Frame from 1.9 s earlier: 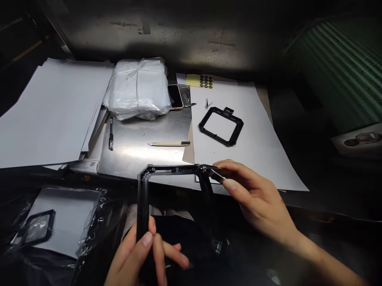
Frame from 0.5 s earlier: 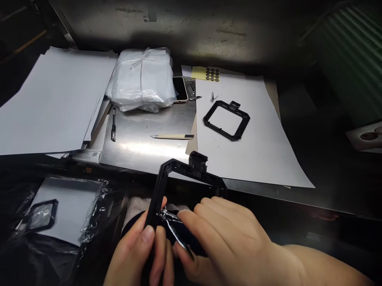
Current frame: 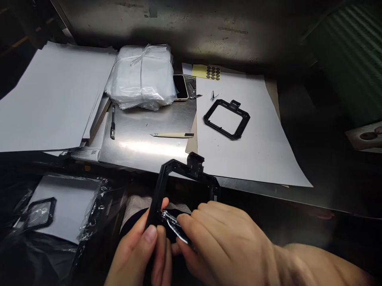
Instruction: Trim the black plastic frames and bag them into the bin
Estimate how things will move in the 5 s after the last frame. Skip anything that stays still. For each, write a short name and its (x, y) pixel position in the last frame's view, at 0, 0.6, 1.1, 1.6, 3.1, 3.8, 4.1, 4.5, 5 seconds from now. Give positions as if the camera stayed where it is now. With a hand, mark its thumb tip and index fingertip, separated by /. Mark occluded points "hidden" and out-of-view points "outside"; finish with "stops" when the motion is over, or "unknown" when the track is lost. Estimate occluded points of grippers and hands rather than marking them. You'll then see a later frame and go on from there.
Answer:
black plastic frame: (184, 214) (185, 214) (183, 216) (186, 214) (180, 207) (175, 194) (159, 180) (146, 171) (145, 170)
silver nail clipper: (175, 225) (174, 220) (171, 223) (175, 215) (168, 210) (184, 204) (183, 170) (200, 138) (197, 137)
cream craft knife: (173, 135) (173, 135) (173, 135) (173, 135) (173, 135) (173, 135) (173, 135) (173, 135) (164, 136)
left hand: (157, 218)/(167, 201) (155, 215)/(169, 204) (156, 215)/(171, 204) (157, 215)/(163, 244) (152, 203)/(166, 208) (157, 176)/(175, 179) (131, 177)/(145, 170) (129, 164)/(136, 167) (129, 164)/(134, 170)
right hand: (184, 232)/(182, 239) (180, 232)/(182, 224) (180, 231)/(177, 235) (183, 226)/(181, 218) (176, 222)/(176, 222) (200, 212)/(190, 205) (192, 172)/(185, 174) (202, 142)/(200, 134) (166, 136)/(163, 135)

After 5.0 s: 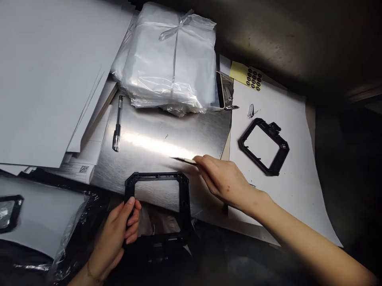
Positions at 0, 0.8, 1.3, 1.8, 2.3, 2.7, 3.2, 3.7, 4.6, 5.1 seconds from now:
black plastic frame: (158, 211) (156, 207) (156, 206) (157, 206) (156, 208) (156, 208) (156, 207) (157, 210) (162, 254) (132, 263)
cream craft knife: (192, 162) (187, 179) (186, 180) (194, 181) (198, 183) (198, 183) (199, 179) (217, 170) stops
left hand: (135, 196)/(142, 206) (136, 196)/(142, 207) (139, 197)/(140, 210) (139, 198)/(139, 214) (138, 197)/(139, 210) (137, 197)/(139, 210) (138, 197)/(139, 212) (138, 196)/(139, 210) (56, 233)/(109, 193) unknown
right hand: (200, 166)/(193, 162) (205, 181)/(192, 178) (202, 181)/(192, 181) (218, 183)/(205, 187) (205, 187)/(211, 197) (200, 185)/(207, 193) (201, 182)/(195, 186) (179, 179)/(174, 180) outside (177, 91)/(175, 87)

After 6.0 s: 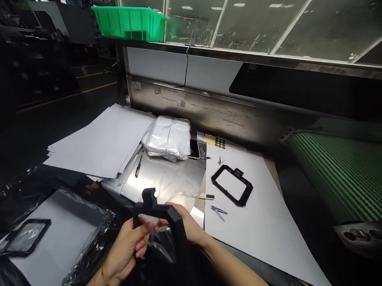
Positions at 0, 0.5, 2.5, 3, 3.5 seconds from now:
black plastic frame: (161, 242) (137, 262) outside (12, 230) (50, 218)
clear plastic bag: (162, 234) (132, 248) outside (9, 239) (50, 224)
left hand: (151, 217)/(148, 222) (105, 260)/(101, 229) outside unknown
right hand: (162, 211)/(169, 216) (141, 204)/(147, 210) (18, 195)/(4, 200) (11, 256)/(14, 258) (76, 201)/(80, 204)

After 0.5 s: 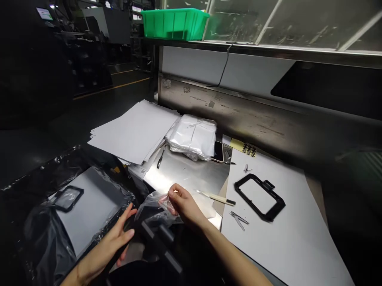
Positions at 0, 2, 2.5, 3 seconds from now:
black plastic frame: (160, 234) (55, 178) (66, 188) (86, 187)
clear plastic bag: (156, 222) (50, 181) (64, 193) (86, 192)
left hand: (134, 226)/(130, 202) (29, 196)/(29, 208) unknown
right hand: (169, 188)/(172, 195) (74, 162)/(67, 164) (67, 205)/(69, 207) (106, 178)/(109, 182)

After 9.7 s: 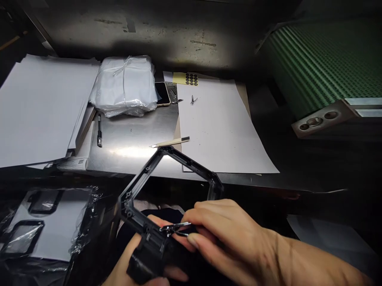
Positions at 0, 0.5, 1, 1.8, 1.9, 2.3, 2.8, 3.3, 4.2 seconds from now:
black plastic frame: (170, 203) (153, 194) (152, 185) (148, 189) (153, 191) (172, 207) (179, 216) (179, 216) (182, 212)
silver nail clipper: (177, 230) (173, 234) (173, 191) (167, 180) (173, 180) (169, 215) (177, 231) (183, 243) (173, 223)
left hand: (162, 277)/(172, 232) (167, 263)/(165, 232) (162, 226)/(159, 206) (122, 197)/(142, 190) (132, 205)/(142, 201) (161, 235)/(170, 208) (163, 250)/(177, 215) (174, 249)/(179, 218) (178, 251)/(190, 213)
right hand: (198, 237)/(185, 230) (187, 256)/(173, 236) (187, 187)/(179, 179) (173, 176)/(169, 179) (181, 174)/(177, 175) (174, 222)/(176, 213) (177, 227)/(179, 229) (199, 235)/(187, 229) (180, 226)/(188, 237)

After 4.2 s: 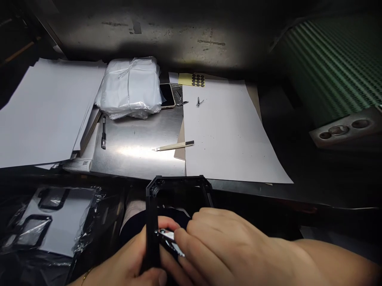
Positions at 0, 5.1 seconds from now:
silver nail clipper: (170, 241) (202, 175)
left hand: (175, 274)/(189, 230) (159, 226)/(167, 239)
right hand: (177, 247)/(186, 259) (206, 188)/(201, 183)

